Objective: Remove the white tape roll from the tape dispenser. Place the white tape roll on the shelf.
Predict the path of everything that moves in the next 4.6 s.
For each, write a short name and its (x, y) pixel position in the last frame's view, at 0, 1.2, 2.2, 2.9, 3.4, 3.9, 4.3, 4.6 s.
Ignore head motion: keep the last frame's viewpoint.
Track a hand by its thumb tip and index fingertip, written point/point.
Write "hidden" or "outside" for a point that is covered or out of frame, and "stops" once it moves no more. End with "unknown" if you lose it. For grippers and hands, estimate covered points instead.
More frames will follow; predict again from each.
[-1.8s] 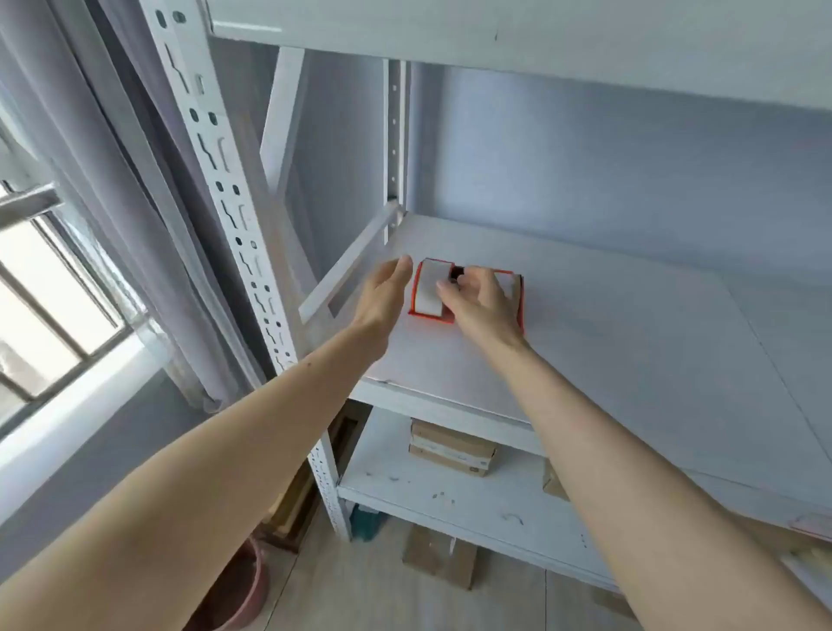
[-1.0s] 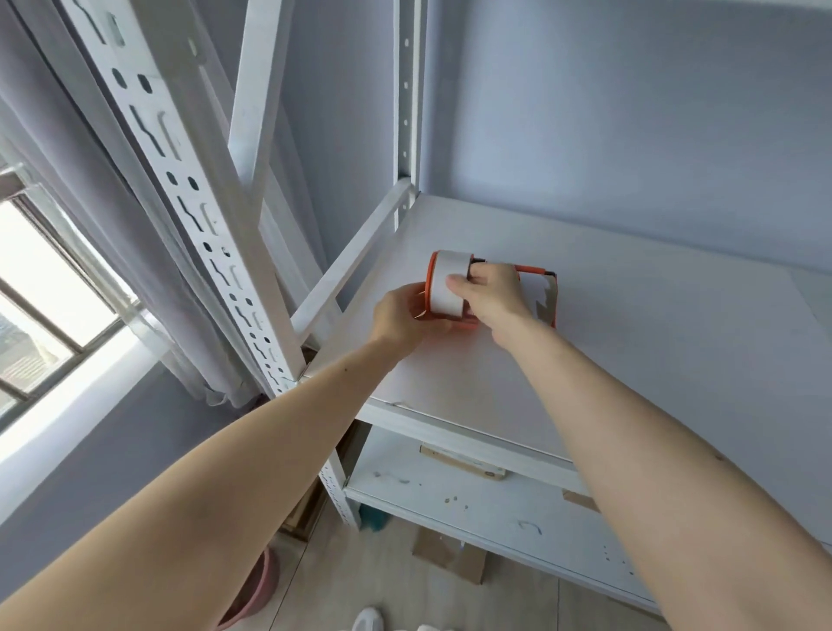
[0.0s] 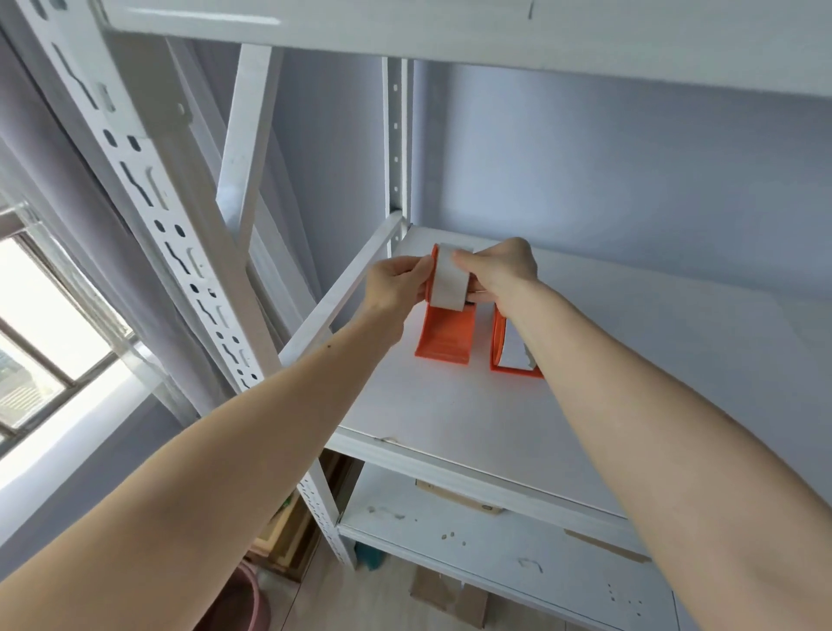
white tape roll: (450, 277) (529, 265) (737, 383) outside outside outside outside outside
orange tape dispenser: (446, 327) (449, 318) (451, 305) stops
left hand: (429, 262)/(437, 267) (436, 263)/(428, 252) (782, 342)/(766, 344) outside outside outside outside outside
right hand: (446, 255)/(465, 266) (538, 246)/(540, 256) (788, 371)/(774, 363) outside outside outside outside outside

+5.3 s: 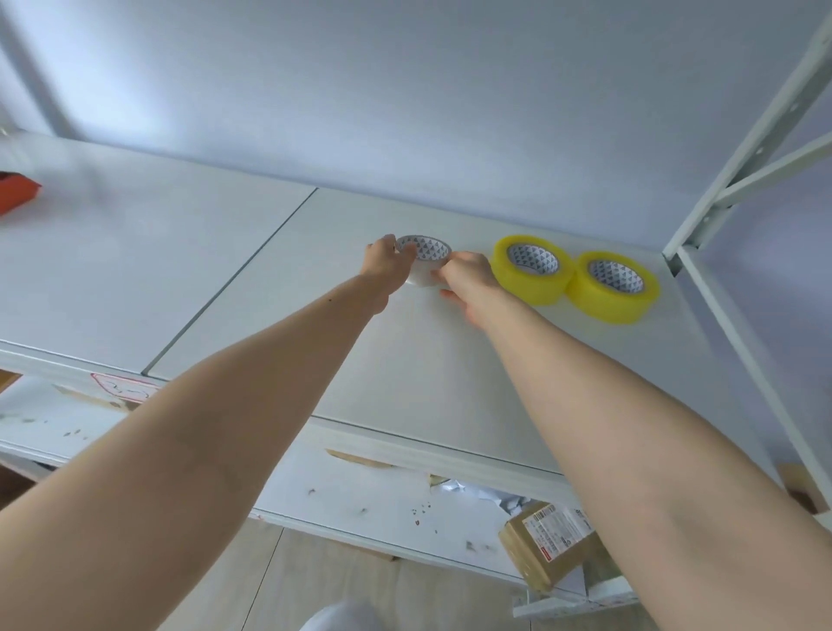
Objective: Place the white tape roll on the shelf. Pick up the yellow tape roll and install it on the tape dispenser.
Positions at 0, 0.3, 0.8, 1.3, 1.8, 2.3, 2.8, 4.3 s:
yellow tape roll: (532, 267) (532, 267) (529, 263) (461, 239) (402, 243) (148, 267) outside outside
left hand: (412, 241)/(406, 253) (399, 232)/(379, 230) (431, 222)/(431, 234) (429, 193)/(430, 227) (391, 175)/(389, 210) (80, 176)/(119, 225) outside outside
right hand: (436, 275)/(429, 263) (481, 265)/(496, 244) (511, 278)/(517, 266) (459, 237)/(456, 231) (407, 140)/(420, 167) (102, 185)/(132, 203) outside outside

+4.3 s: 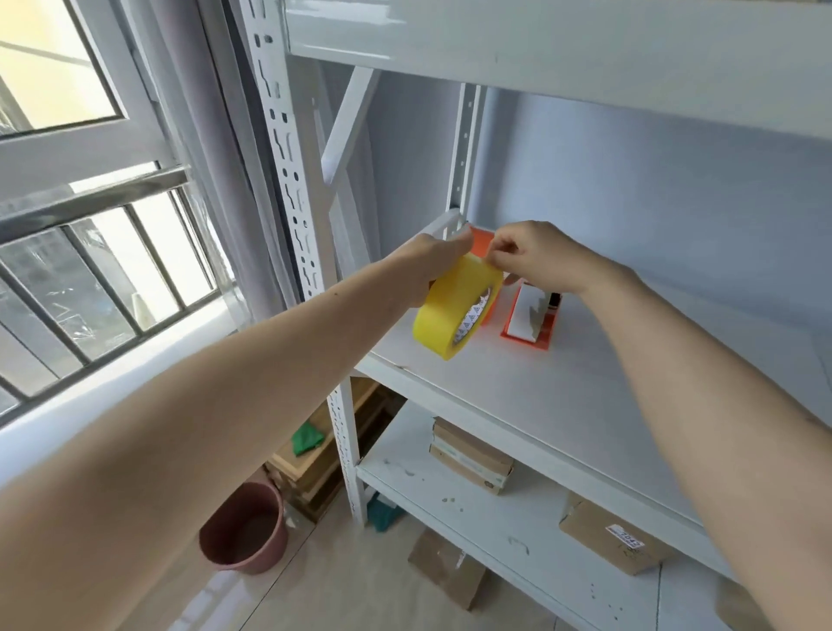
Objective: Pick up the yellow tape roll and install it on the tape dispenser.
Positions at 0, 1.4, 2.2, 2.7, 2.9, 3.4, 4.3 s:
yellow tape roll: (458, 306) (532, 214) (489, 256) (489, 253) (480, 253) (471, 257) (456, 273)
orange tape dispenser: (484, 254) (484, 254) (468, 293) (468, 298) (470, 299) (465, 300) (466, 305)
left hand: (472, 226)/(454, 255) (541, 171)/(536, 200) (468, 217)/(486, 238) (463, 216)/(486, 236) (466, 207)/(492, 232) (491, 215)/(497, 241) (464, 239)/(463, 257)
right hand: (492, 256)/(498, 266) (550, 178)/(544, 183) (511, 223)/(506, 230) (505, 216)/(505, 225) (500, 219)/(494, 229) (492, 218)/(490, 229) (479, 236)/(480, 244)

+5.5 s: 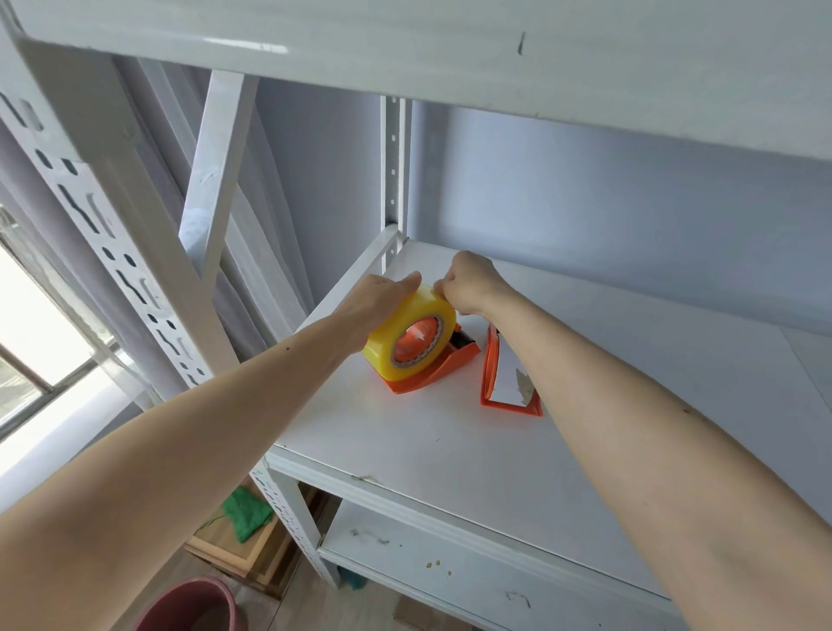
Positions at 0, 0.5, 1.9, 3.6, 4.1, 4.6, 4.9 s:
yellow tape roll: (411, 336) (406, 338) (394, 348) (389, 360) (382, 358) (378, 361) (374, 360)
orange tape dispenser: (434, 362) (432, 364) (429, 361) (425, 372) (418, 371) stops
left hand: (417, 267)/(408, 291) (409, 277)/(406, 294) (397, 294)/(391, 299) (422, 284)/(395, 301) (408, 345)/(392, 311) (402, 352)/(388, 319) (398, 352)/(384, 316)
right hand: (438, 283)/(451, 292) (456, 295)/(453, 300) (455, 316)/(445, 317) (465, 332)/(465, 325) (459, 356)/(448, 358) (467, 332)/(464, 326) (453, 320)/(459, 319)

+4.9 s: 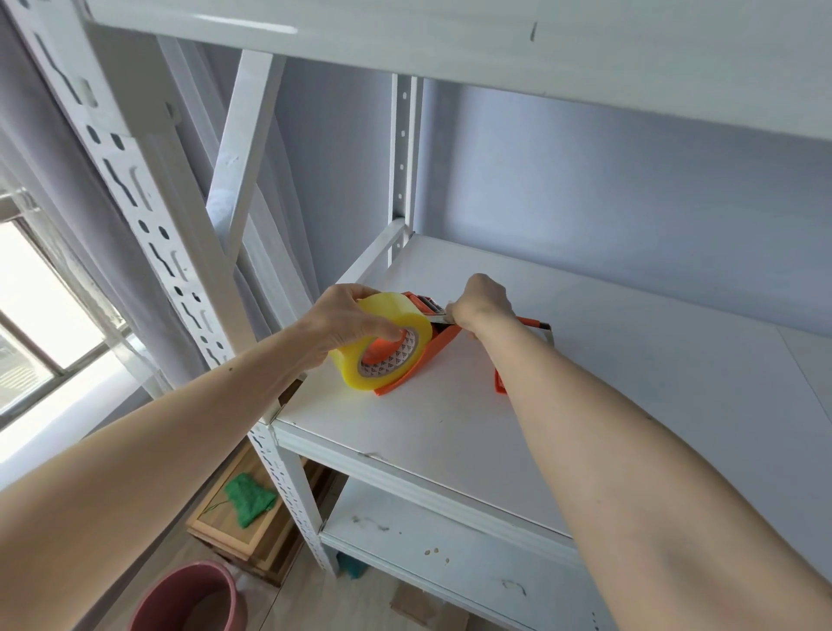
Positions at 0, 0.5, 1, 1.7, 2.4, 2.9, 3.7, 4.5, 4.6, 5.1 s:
yellow tape roll: (382, 343) (378, 347) (371, 346) (372, 335) (382, 281) (382, 328) (373, 336) (382, 267) (385, 268) (406, 288)
orange tape dispenser: (422, 349) (420, 350) (417, 349) (426, 324) (436, 271) (437, 324) (431, 329) (431, 253) (435, 257) (437, 297)
left hand: (405, 335)/(392, 302) (400, 347)/(390, 312) (407, 337)/(386, 306) (388, 310)/(375, 307) (381, 227)/(371, 242) (406, 315)/(399, 294) (379, 329)/(379, 312) (385, 237)/(359, 235) (390, 239)/(363, 237) (436, 235)/(403, 258)
right hand: (458, 309)/(464, 308) (476, 297)/(476, 297) (478, 282)/(479, 281) (491, 274)/(492, 279) (455, 300)/(448, 293) (511, 226)/(519, 212) (538, 233)/(544, 219) (427, 329)/(429, 314) (420, 328)/(419, 318) (438, 305)/(423, 316)

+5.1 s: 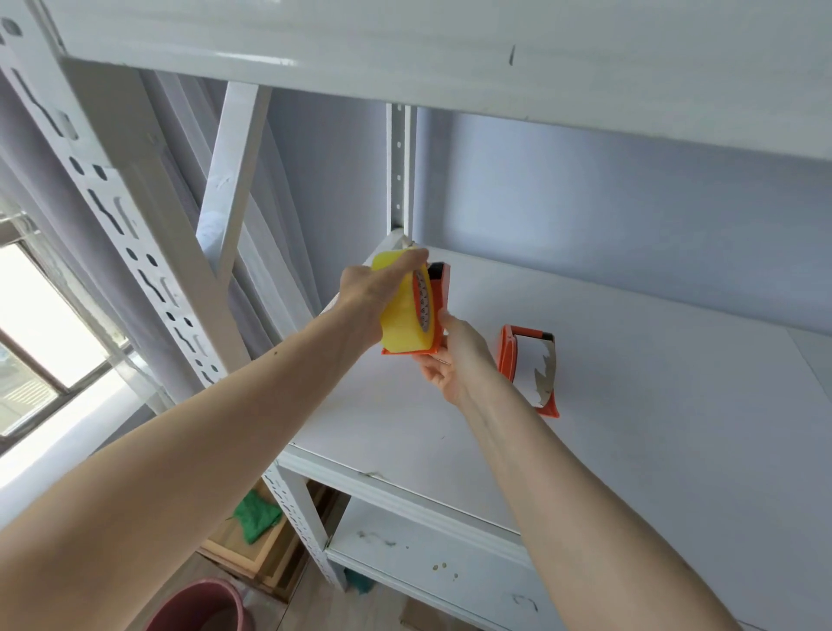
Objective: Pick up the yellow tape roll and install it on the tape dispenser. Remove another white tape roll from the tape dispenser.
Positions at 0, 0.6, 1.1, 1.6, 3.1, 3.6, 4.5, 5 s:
white tape roll with torn surface: (534, 368) (534, 368) (534, 368) (534, 368) (556, 380) (573, 323) (609, 338) (631, 348)
yellow tape roll: (403, 302) (423, 319) (423, 327) (419, 329) (424, 336) stops
orange tape dispenser: (435, 310) (445, 332) (444, 341) (440, 348) (475, 364) stops
orange tape dispenser: (525, 373) (525, 373) (525, 373) (525, 373) (571, 412) (560, 383) (601, 392) (609, 397)
left hand: (432, 249)/(400, 272) (453, 300)/(434, 298) (453, 313)/(433, 302) (441, 310)/(430, 308) (543, 397)/(525, 373) (537, 415)/(483, 358) (521, 300)/(523, 299) (516, 299)/(533, 304)
right hand: (438, 318)/(423, 329) (425, 344)/(428, 353) (426, 357)/(421, 363) (446, 349)/(428, 375) (515, 334)/(528, 361) (535, 273)/(538, 287) (588, 295)/(586, 308) (612, 296)/(597, 321)

